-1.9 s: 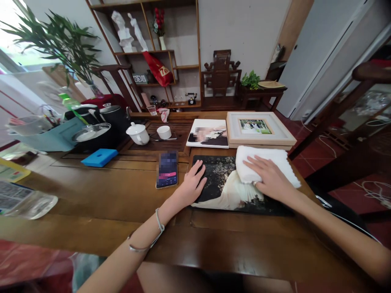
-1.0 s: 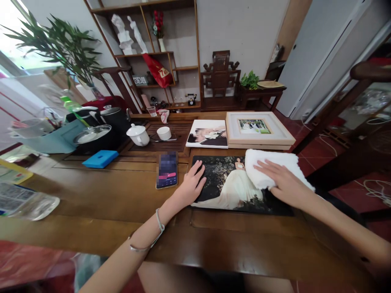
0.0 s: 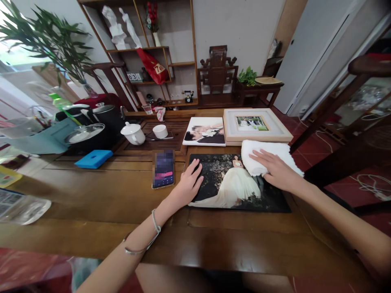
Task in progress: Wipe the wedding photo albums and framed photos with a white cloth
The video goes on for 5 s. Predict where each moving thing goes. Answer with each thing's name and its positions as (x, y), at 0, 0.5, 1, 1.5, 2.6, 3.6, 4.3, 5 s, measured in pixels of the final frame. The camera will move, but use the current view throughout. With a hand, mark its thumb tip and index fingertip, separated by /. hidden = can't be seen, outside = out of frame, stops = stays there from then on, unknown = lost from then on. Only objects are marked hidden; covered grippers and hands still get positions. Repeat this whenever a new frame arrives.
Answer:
white cloth: (270, 159) (295, 219) (276, 160) (280, 191) (243, 171) (217, 209) (213, 160) (249, 192)
left hand: (202, 177)/(204, 166) (202, 177)/(205, 165) (202, 177)/(205, 165) (202, 177)/(205, 166) (202, 177)/(204, 166) (197, 170)/(202, 162) (205, 177)/(208, 177) (201, 175)/(205, 165)
right hand: (267, 171)/(249, 156) (305, 241)/(264, 211) (272, 173)/(255, 155) (280, 212)/(254, 187) (232, 186)/(223, 166) (199, 224)/(194, 200) (203, 167)/(198, 162) (246, 213)/(225, 190)

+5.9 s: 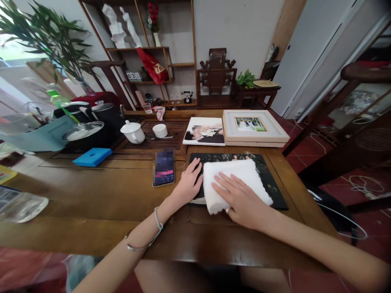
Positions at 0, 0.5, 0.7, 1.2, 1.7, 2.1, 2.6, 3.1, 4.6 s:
white cloth: (234, 185) (243, 195) (243, 210) (228, 157) (240, 207) (232, 155) (250, 205) (238, 158) (249, 185)
right hand: (230, 207)/(212, 186) (236, 221)/(217, 194) (232, 240)/(216, 207) (220, 169)/(210, 154) (235, 236)/(215, 207) (224, 166)/(214, 152) (239, 233)/(222, 203) (230, 172)/(219, 155) (250, 207)/(225, 184)

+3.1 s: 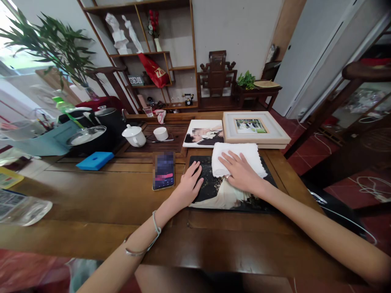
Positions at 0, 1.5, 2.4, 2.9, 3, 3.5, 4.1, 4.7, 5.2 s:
white cloth: (238, 161) (249, 188) (255, 198) (255, 168) (260, 189) (248, 166) (270, 211) (271, 171) (272, 176)
right hand: (230, 175)/(218, 158) (250, 211)/(225, 188) (259, 221)/(229, 196) (252, 185)/(234, 169) (260, 209)/(235, 187) (242, 180)/(227, 163) (273, 238)/(239, 206) (265, 184)/(248, 167) (268, 192)/(249, 174)

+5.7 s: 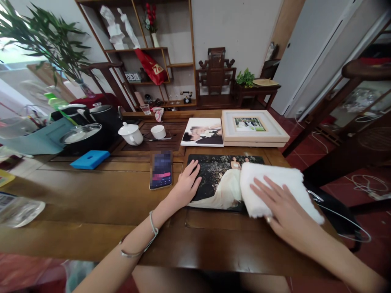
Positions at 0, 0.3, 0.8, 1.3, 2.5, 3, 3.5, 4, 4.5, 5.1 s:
white cloth: (278, 191) (264, 197) (252, 192) (245, 164) (247, 201) (245, 199) (272, 181) (236, 174) (254, 170) (267, 166)
right hand: (273, 211)/(250, 188) (267, 221)/(237, 195) (244, 214)/(227, 188) (235, 176)/(226, 160) (234, 221)/(221, 195) (228, 218)/(218, 191) (257, 193)/(245, 173) (228, 195)/(212, 175) (240, 184)/(232, 165) (256, 176)/(245, 161)

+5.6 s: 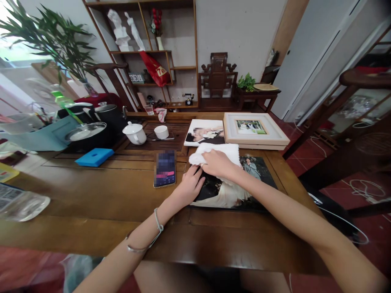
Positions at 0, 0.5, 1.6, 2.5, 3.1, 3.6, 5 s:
white cloth: (216, 158) (237, 158) (242, 210) (247, 204) (246, 186) (242, 170) (279, 209)
right hand: (202, 163)/(203, 161) (227, 170)/(220, 157) (231, 240)/(214, 207) (247, 231)/(221, 202) (243, 206)/(223, 184) (237, 185)/(222, 167) (268, 232)/(247, 201)

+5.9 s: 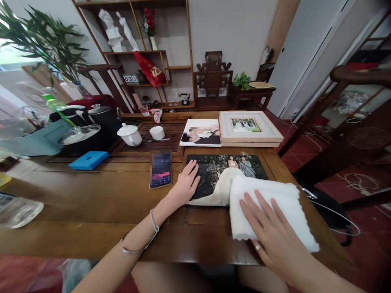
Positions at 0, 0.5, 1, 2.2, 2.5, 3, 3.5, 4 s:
white cloth: (269, 212) (257, 196) (256, 161) (243, 180) (239, 197) (258, 205) (226, 177) (226, 170)
right hand: (252, 233)/(240, 203) (252, 217)/(233, 193) (244, 169)/(237, 155) (235, 198)/(222, 178) (234, 222)/(214, 197) (249, 228)/(230, 201) (213, 193)/(207, 173) (217, 184)/(207, 170)

